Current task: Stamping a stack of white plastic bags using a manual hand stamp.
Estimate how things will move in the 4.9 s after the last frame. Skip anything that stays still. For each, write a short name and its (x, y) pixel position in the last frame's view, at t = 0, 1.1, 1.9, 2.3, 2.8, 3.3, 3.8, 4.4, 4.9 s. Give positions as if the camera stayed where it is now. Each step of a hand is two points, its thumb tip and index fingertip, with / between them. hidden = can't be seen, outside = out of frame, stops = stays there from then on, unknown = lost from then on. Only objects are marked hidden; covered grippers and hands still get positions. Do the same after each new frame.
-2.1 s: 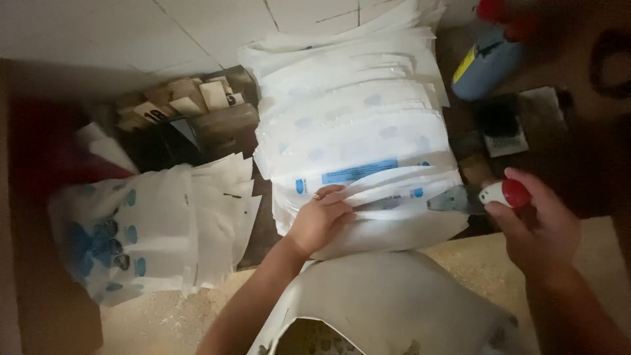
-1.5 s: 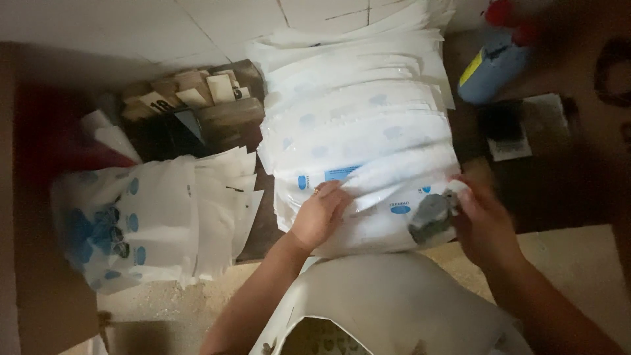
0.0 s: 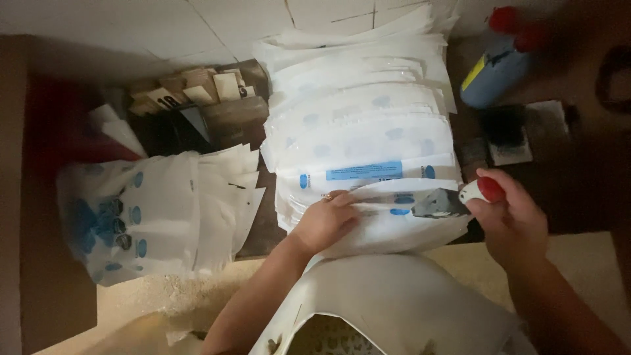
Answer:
hand stamp with red and white handle: (457, 197) (410, 172) (472, 194) (394, 195) (554, 105) (519, 108) (569, 108) (577, 168) (528, 188)
left hand: (354, 220)/(357, 217) (360, 235)/(366, 220) (353, 212)/(358, 205) (356, 215)/(354, 202) (333, 212)/(347, 214) (351, 250)/(357, 212) (358, 219)/(360, 216) (360, 225)/(353, 218) (356, 215)/(345, 221)
right hand: (476, 205)/(480, 177) (416, 180)/(422, 153) (487, 201)/(496, 172) (393, 198)/(395, 179) (560, 109)/(583, 78) (525, 113)/(534, 82) (589, 111)/(622, 78) (595, 178)/outside (544, 195)/(569, 160)

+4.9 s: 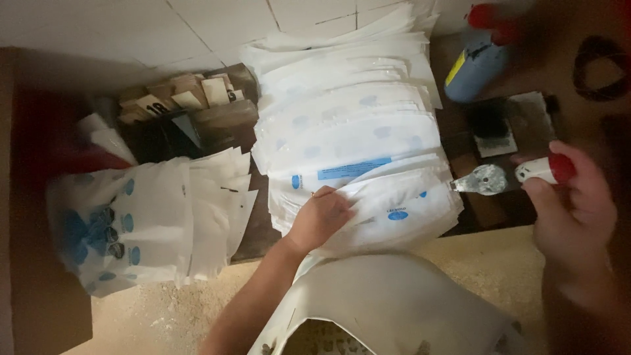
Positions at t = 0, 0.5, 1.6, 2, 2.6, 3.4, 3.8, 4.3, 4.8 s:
hand stamp with red and white handle: (513, 175) (407, 199) (388, 171) (390, 156) (439, 155) (476, 183) (398, 194) (447, 151) (474, 181)
stack of white plastic bags with blue labels: (356, 170) (353, 171) (355, 171) (334, 168) (355, 170) stops
left hand: (350, 211)/(339, 217) (342, 200)/(337, 196) (303, 110)/(293, 97) (308, 266)/(336, 245) (345, 223)/(345, 220) (366, 223)/(342, 223) (317, 154)/(306, 137) (334, 228)/(336, 226) (354, 225)/(328, 222)
right hand: (529, 180)/(550, 144) (409, 207)/(413, 179) (397, 150)/(386, 131) (406, 140)/(395, 122) (461, 146)/(459, 125) (494, 192)/(515, 160) (398, 203)/(402, 180) (461, 154)/(470, 125) (488, 190)/(506, 157)

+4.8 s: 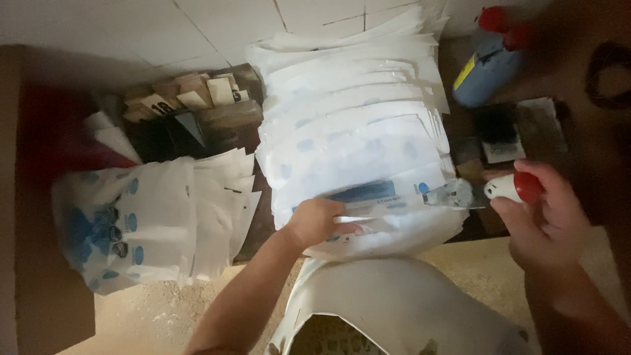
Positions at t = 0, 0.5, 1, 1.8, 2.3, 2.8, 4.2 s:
hand stamp with red and white handle: (481, 190) (392, 203) (524, 102) (489, 137) (397, 205) (499, 196) (388, 210)
left hand: (358, 229)/(332, 225) (333, 182)/(325, 162) (336, 235)/(339, 233) (338, 254)/(350, 241) (328, 244)/(335, 237) (337, 239)/(317, 232) (342, 233)/(340, 218)
right hand: (496, 200)/(516, 166) (393, 213)/(391, 190) (534, 108)/(563, 76) (502, 138)/(522, 111) (398, 216)/(396, 191) (462, 214)/(478, 179) (387, 219)/(384, 200)

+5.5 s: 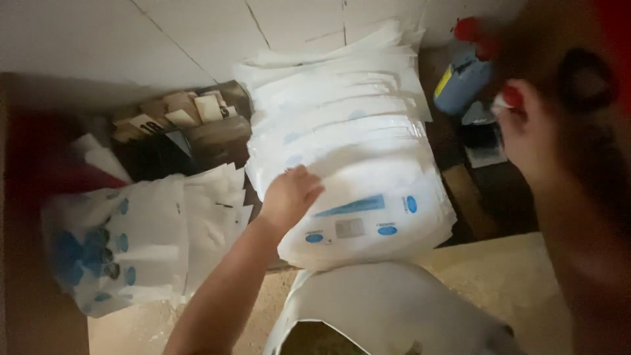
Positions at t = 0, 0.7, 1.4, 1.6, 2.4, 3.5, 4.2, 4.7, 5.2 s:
hand stamp with red and white handle: (494, 106) (376, 203) (455, 196) (409, 223) (441, 187) (397, 175) (484, 144) (484, 116) (479, 139)
left hand: (320, 187)/(316, 189) (329, 257)/(339, 233) (328, 235)/(343, 225) (334, 207)/(340, 197) (339, 254)/(346, 221) (303, 145)/(303, 134) (328, 206)/(322, 214) (319, 187)/(317, 190) (339, 214)/(322, 168)
right hand: (499, 112)/(508, 84) (375, 209)/(376, 191) (470, 206)/(480, 177) (417, 231)/(421, 204) (454, 191)/(462, 163) (407, 164)/(405, 148) (499, 149)/(517, 119) (488, 118)/(496, 92) (500, 137)/(521, 110)

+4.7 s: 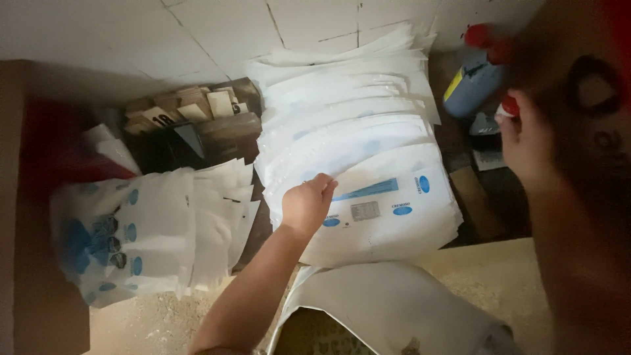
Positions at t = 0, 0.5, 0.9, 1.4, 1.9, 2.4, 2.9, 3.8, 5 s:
hand stamp with red and white handle: (496, 115) (492, 137) (391, 189) (457, 184) (395, 187) (451, 186) (462, 192) (475, 188) (412, 162)
left hand: (330, 184)/(328, 187) (351, 210)/(335, 164) (352, 237)/(358, 216) (354, 224)/(347, 218) (360, 222)/(370, 214) (355, 215)/(356, 214) (345, 231)/(344, 229) (363, 219)/(336, 218) unknown
right hand: (500, 117)/(509, 92) (514, 135)/(535, 109) (393, 197)/(392, 177) (471, 197)/(488, 163) (396, 194)/(397, 171) (466, 195)/(475, 163) (478, 200)/(488, 168) (491, 196)/(502, 166) (423, 158)/(425, 138)

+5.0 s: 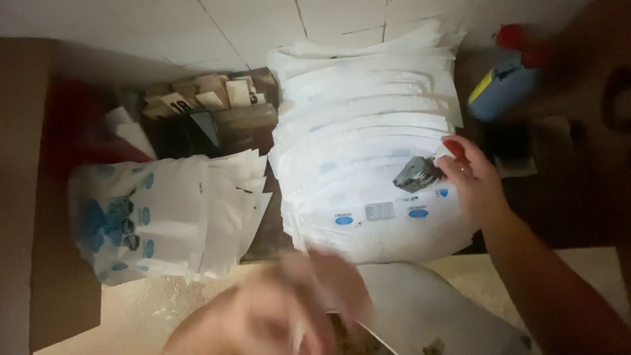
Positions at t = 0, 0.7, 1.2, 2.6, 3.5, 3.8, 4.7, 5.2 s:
hand stamp with red and white handle: (430, 167) (562, 130) (525, 123) (453, 200) (442, 209) (409, 193) (457, 201) (402, 200)
right hand: (442, 163)/(446, 142) (567, 138)/(596, 112) (532, 128)/(540, 101) (460, 204)/(472, 176) (455, 215)/(460, 187) (411, 201)/(413, 176) (473, 213)/(478, 182) (407, 208)/(405, 186)

